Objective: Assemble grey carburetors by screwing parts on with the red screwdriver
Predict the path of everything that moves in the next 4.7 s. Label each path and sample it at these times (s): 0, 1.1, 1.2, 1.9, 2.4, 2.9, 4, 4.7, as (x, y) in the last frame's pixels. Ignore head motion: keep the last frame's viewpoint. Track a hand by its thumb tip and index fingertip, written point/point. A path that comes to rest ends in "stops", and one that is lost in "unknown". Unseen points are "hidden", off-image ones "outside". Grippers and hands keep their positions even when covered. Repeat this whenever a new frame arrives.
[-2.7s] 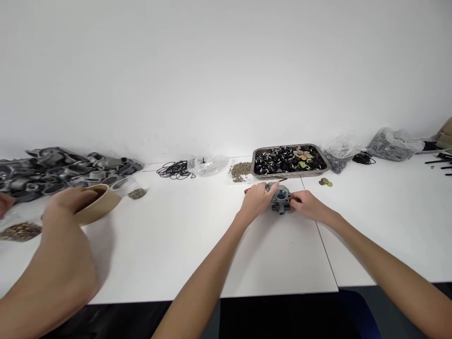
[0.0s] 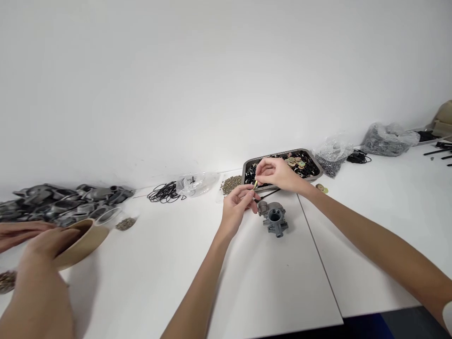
brass shaft: (256, 186) (257, 192) (258, 193) (255, 196) (256, 194) (256, 190) (256, 217) (256, 218)
small black lever: hidden (276, 179) (272, 190) (262, 197) (261, 196) (259, 188) (247, 213) (247, 215)
left hand: (257, 190)/(255, 187) (256, 190)/(245, 192) (255, 190)/(246, 191) (255, 190)/(248, 189) (255, 190)/(250, 188) (262, 196)/(256, 185) (255, 210)/(247, 217) (255, 210)/(248, 218)
right hand: (255, 179)/(257, 174) (280, 183)/(274, 182) (275, 192)/(267, 192) (268, 202)/(259, 198) (265, 198)/(257, 195) (257, 191)/(251, 182) (254, 207)/(258, 213) (253, 205)/(253, 210)

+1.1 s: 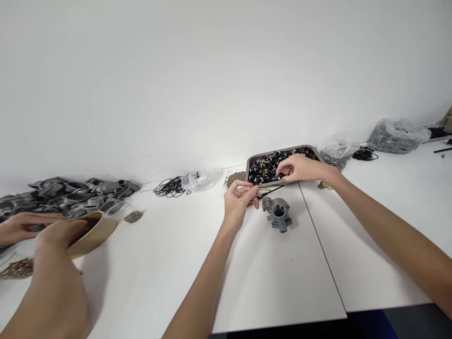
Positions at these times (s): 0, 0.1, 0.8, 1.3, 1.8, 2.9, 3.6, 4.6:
grey carburetor: (278, 213) (278, 213) (278, 213) (278, 213) (278, 213) (280, 216) (280, 216) (311, 248)
brass shaft: (262, 187) (263, 189) (260, 191) (261, 189) (261, 186) (261, 212) (261, 214) (298, 248)
small black lever: (280, 175) (276, 186) (267, 193) (266, 191) (264, 183) (252, 209) (252, 210) (293, 247)
left hand: (261, 186)/(250, 188) (260, 186)/(251, 187) (260, 186)/(253, 185) (260, 186)/(254, 183) (267, 191)/(261, 180) (259, 205)/(252, 212) (260, 206)/(253, 213) (295, 249)/(294, 248)
right hand: (285, 179)/(278, 178) (279, 189)/(271, 189) (272, 198)/(263, 194) (269, 194)/(262, 191) (262, 187)/(256, 178) (259, 202)/(262, 208) (257, 201)/(258, 206) (285, 218)/(278, 219)

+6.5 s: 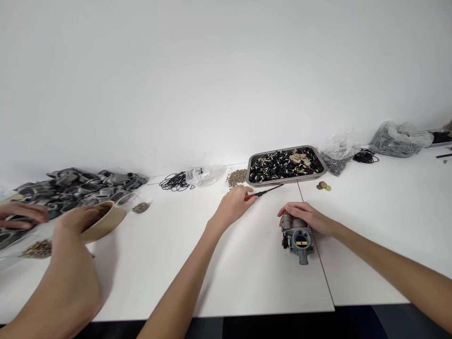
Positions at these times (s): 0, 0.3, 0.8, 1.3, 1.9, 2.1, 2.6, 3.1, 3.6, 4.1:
red screwdriver: (254, 195) (257, 198) (212, 172) (198, 183) (207, 184) (208, 184) (204, 184) (201, 183) (203, 183) (205, 184)
brass disc plate: hidden hidden hidden hidden hidden hidden hidden (327, 184) (320, 185) (304, 224)
left hand: (256, 197)/(256, 196) (257, 200)/(258, 198) (214, 177)/(212, 172) (197, 174)/(194, 182) (208, 178)/(204, 182) (207, 178)/(204, 182) (204, 176)/(201, 181) (201, 175)/(196, 182) (202, 177)/(196, 183) (205, 178)/(200, 183)
right hand: (286, 208)/(280, 217) (284, 208)/(280, 218) (285, 206)/(285, 216) (284, 207)/(285, 217) (287, 207)/(286, 214) (310, 184)/(310, 188) (322, 185)/(324, 184) (321, 184)/(325, 184) (316, 184)/(318, 183) (300, 218)/(306, 220)

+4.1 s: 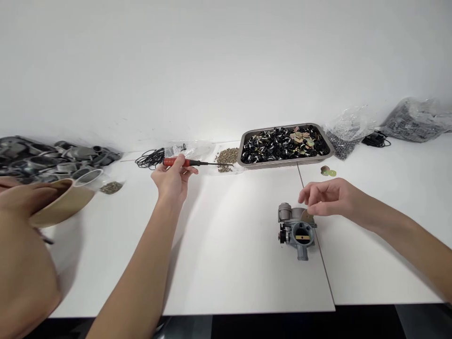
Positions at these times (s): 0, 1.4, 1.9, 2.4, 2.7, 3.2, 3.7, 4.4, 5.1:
red screwdriver: (186, 163) (184, 162) (197, 159) (251, 177) (251, 178) (252, 178) (252, 178) (253, 179) (260, 182)
brass disc plate: (307, 216) (303, 234) stops
small brass screw: hidden hidden (249, 170) (298, 195) (298, 195) (299, 197) (298, 198) (298, 201) (300, 203)
left hand: (186, 155)/(179, 161) (185, 155)/(178, 161) (199, 149)/(191, 159) (251, 168)/(248, 171) (251, 168)/(249, 171) (251, 168)/(248, 171) (252, 169)/(248, 171) (255, 171)/(250, 172) (260, 178)/(254, 174)
right hand: (306, 210)/(312, 212) (298, 228)/(294, 218) (300, 190)/(299, 191) (296, 201)/(295, 195) (296, 199)/(295, 199) (297, 200)/(298, 202) (297, 201)/(299, 203) (298, 203)/(299, 205) (296, 206)/(299, 206)

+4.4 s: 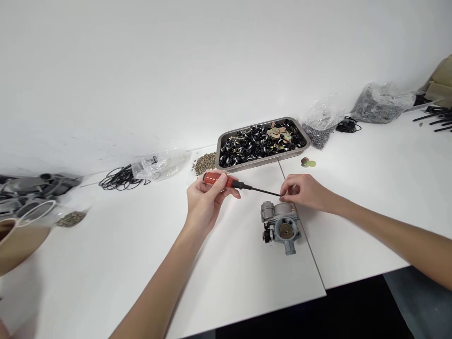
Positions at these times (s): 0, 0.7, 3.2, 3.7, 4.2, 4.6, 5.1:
grey carburetor: (281, 225) (281, 225) (287, 232) stops
red screwdriver: (231, 183) (237, 185) hidden hidden (267, 181) (244, 189) (267, 187)
small brass screw: (281, 196) (283, 198) hidden hidden hidden hidden (258, 247)
left hand: (230, 174)/(227, 175) (236, 181)/(230, 177) unknown
right hand: (282, 198)/(284, 200) (282, 201)/(284, 201) (280, 253)/(263, 236) (280, 253)/(263, 236) (278, 254)/(262, 236) (279, 254)/(262, 236) (288, 261)/(259, 224)

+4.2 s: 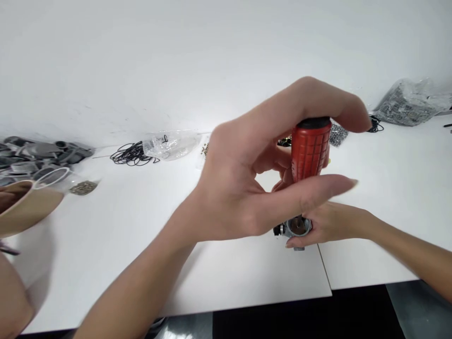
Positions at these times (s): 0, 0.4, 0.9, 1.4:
red screwdriver: (307, 168) hidden (320, 171) (326, 179)
right hand: (288, 249)/(271, 229) (288, 249)/(271, 229) (298, 258)/(269, 216) unknown

